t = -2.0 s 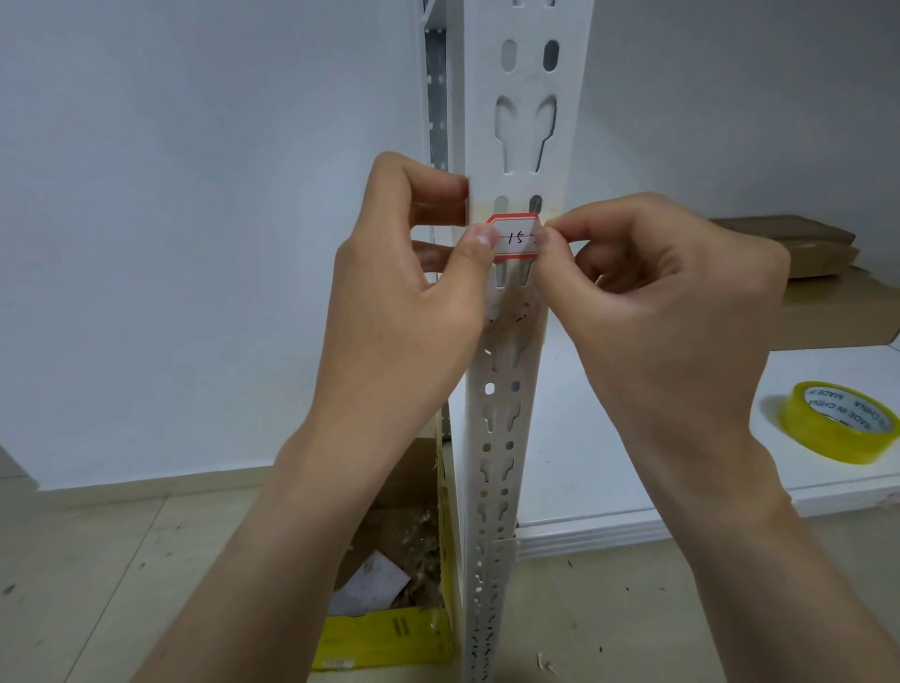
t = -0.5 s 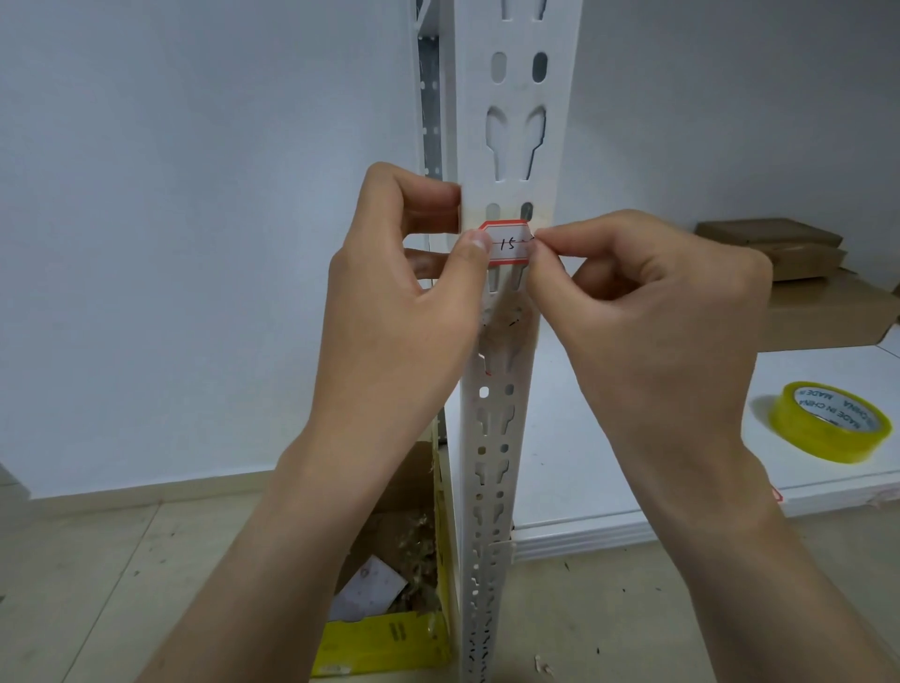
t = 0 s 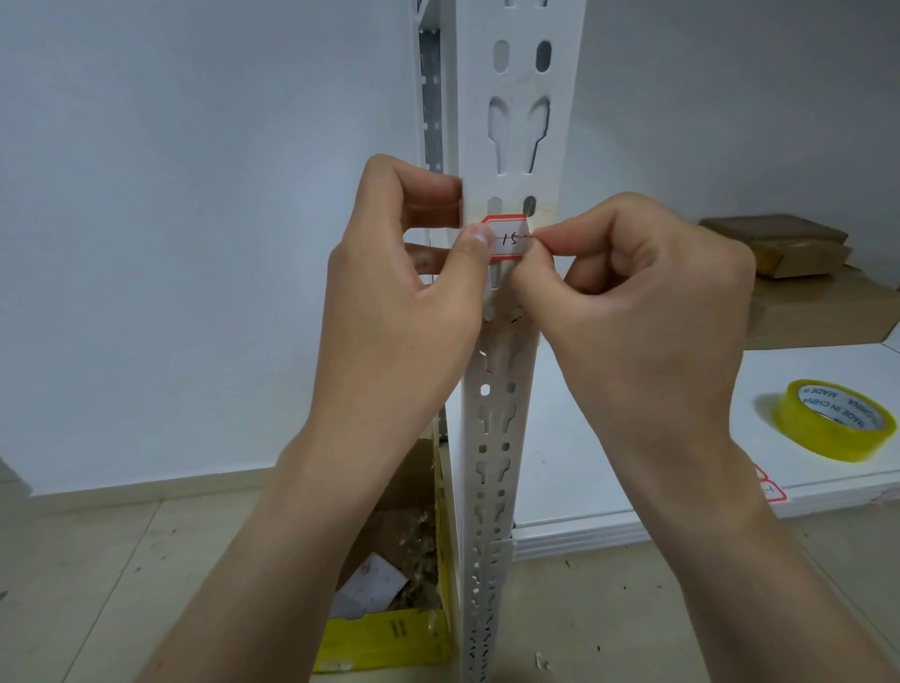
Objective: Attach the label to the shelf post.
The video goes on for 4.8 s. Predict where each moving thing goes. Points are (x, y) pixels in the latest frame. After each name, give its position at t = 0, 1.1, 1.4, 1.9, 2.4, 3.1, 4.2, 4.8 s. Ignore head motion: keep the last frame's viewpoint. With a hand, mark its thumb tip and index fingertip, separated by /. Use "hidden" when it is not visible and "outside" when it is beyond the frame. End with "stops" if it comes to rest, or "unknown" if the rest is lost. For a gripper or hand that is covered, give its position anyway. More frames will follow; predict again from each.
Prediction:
red-bordered label marked 15: (505, 237) (505, 237) (503, 237) (501, 238) (497, 236) (495, 239) (490, 249) (486, 258)
left hand: (501, 205)/(474, 180) (499, 208)/(477, 185) (499, 208)/(477, 185) (503, 203)/(477, 185) (487, 215)/(467, 192) (476, 219)/(459, 197) (466, 230)/(457, 201) (434, 232)/(459, 204)
right hand: (538, 234)/(544, 252) (529, 242)/(535, 267) (521, 242)/(527, 268) (517, 247)/(523, 271) (510, 257)/(520, 282) (506, 257)/(516, 288) (499, 270)/(514, 302) (494, 283)/(512, 318)

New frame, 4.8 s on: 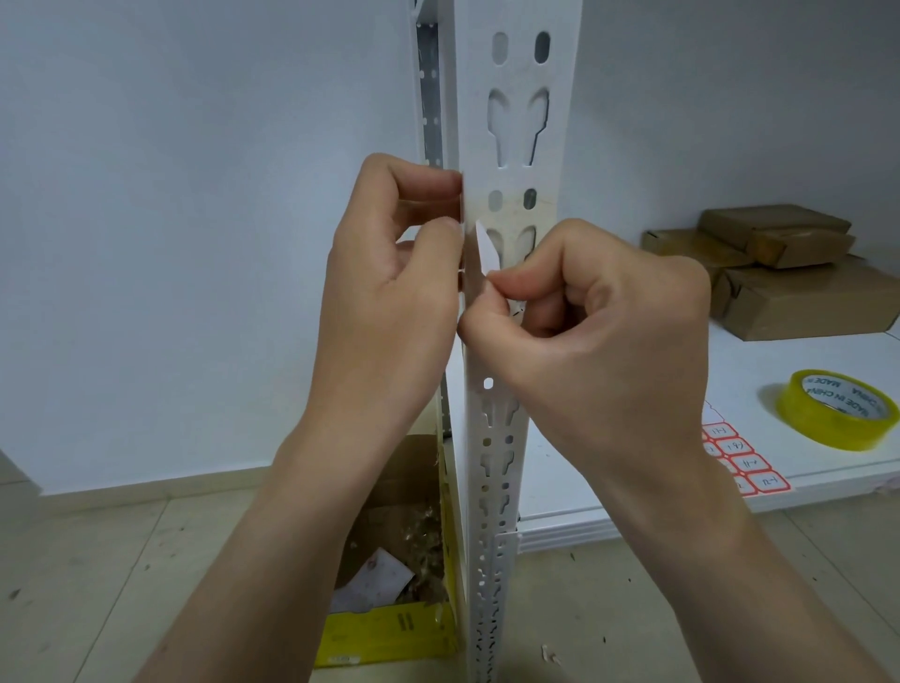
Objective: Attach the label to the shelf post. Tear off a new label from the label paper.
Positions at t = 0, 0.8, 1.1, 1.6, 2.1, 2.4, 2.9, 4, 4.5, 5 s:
red-bordered label marked 15: (487, 251) (577, 241) (590, 245) (594, 312) (694, 428) (654, 475) hidden hidden hidden hidden
sheet of red-bordered labels: (728, 449) (728, 449) (728, 449) (728, 449) (728, 449) (728, 449) (728, 449) outside outside outside
red-bordered label marked 17-1: hidden hidden hidden hidden hidden hidden hidden hidden (704, 385) (726, 396)
left hand: (435, 226)/(459, 198) (550, 210)/(470, 181) (498, 167)/(453, 183) (474, 343)/(491, 333) (596, 412)/(622, 412) (595, 446)/(614, 453) (581, 451)/(612, 455) (669, 434)/(678, 443) (689, 412)/(700, 401) (715, 407)/(747, 390)
right hand: (495, 276)/(513, 310) (582, 229)/(625, 275) (596, 243)/(626, 283) (576, 293)/(603, 316) (625, 393)/(642, 402) (615, 451)/(640, 451) (584, 469)/(591, 463) (723, 440)/(724, 441) (738, 430)/(722, 432) (726, 400)/(721, 371)

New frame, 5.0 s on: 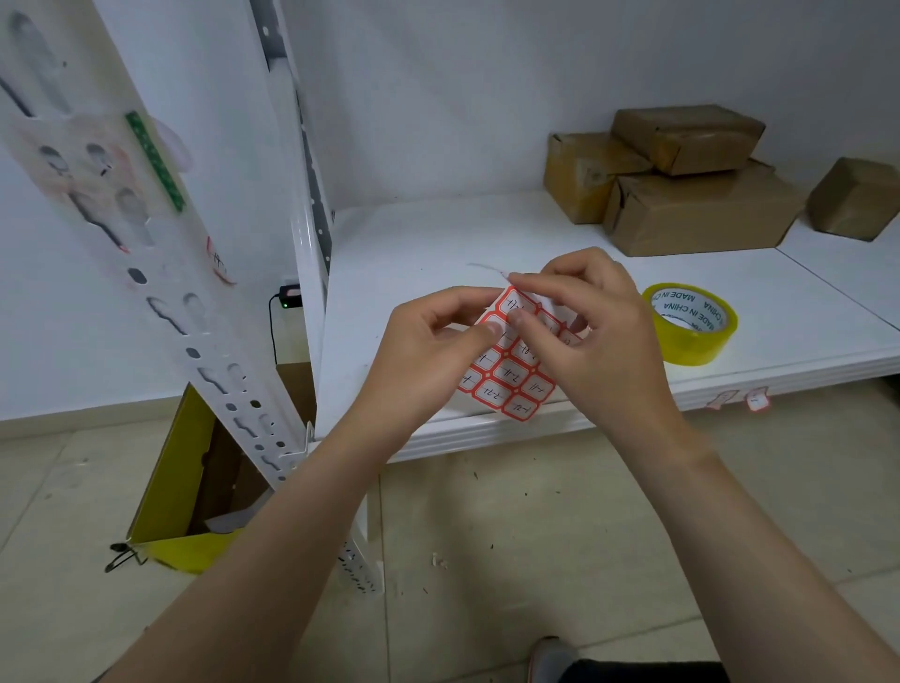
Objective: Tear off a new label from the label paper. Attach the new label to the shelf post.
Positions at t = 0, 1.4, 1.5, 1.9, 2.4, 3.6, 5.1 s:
sheet of red-bordered labels: (517, 338) (499, 335) (500, 335) (502, 341) (514, 349) (617, 341) (617, 341)
red-bordered label marked 17-1: (512, 303) (501, 324) (501, 327) (507, 336) (522, 324) (428, 238) outside
left hand: (498, 314)/(518, 293) (493, 297)/(510, 329) (495, 297)/(510, 329) (489, 297)/(502, 330) (457, 284)/(478, 310) (391, 222)/(406, 228) outside
right hand: (519, 308)/(516, 275) (508, 329)/(516, 321) (507, 333)/(518, 327) (512, 336)/(523, 336) (527, 326)/(545, 327) (430, 238)/(431, 181) (1, 52)/outside

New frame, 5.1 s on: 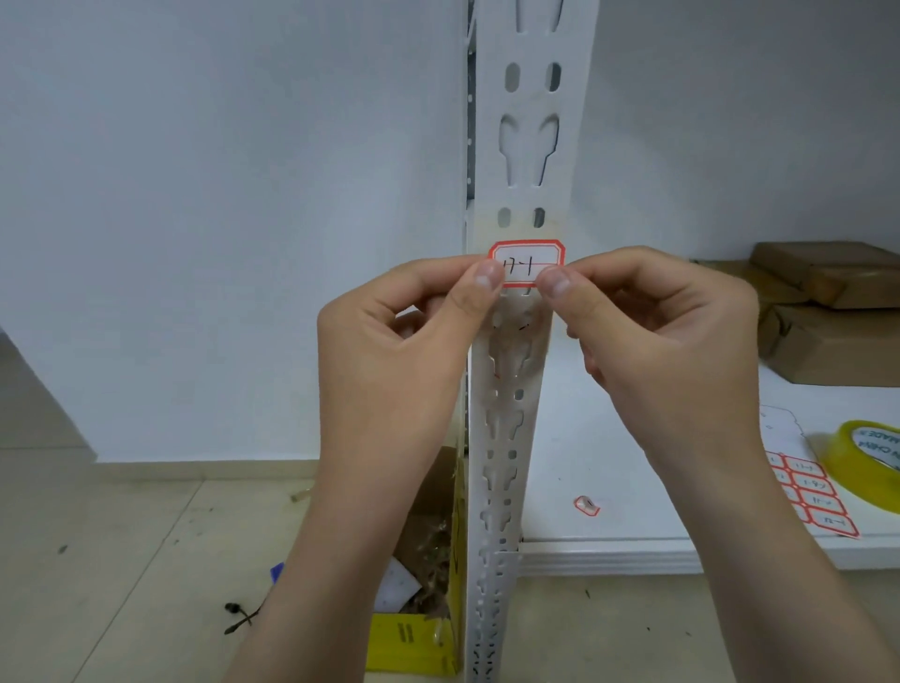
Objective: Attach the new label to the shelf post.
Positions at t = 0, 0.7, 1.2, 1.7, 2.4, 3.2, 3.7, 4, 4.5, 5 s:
red-bordered label marked 17-1: (527, 263) (519, 242) stops
left hand: (494, 262)/(506, 250) (489, 241)/(483, 222) (492, 234)/(497, 240) (511, 230)/(508, 242) (518, 222)/(513, 248) (515, 223)/(511, 249) (503, 198)/(487, 196) (506, 203)/(478, 186) (498, 225)/(469, 192) (500, 244)/(469, 195)
right hand: (545, 271)/(551, 287) (549, 251)/(551, 271) (540, 249)/(540, 272) (541, 243)/(541, 263) (529, 228)/(542, 273) (533, 198)/(604, 264) (544, 196)/(605, 190) (546, 202)/(586, 187) (552, 232)/(579, 212) (542, 233)/(559, 217)

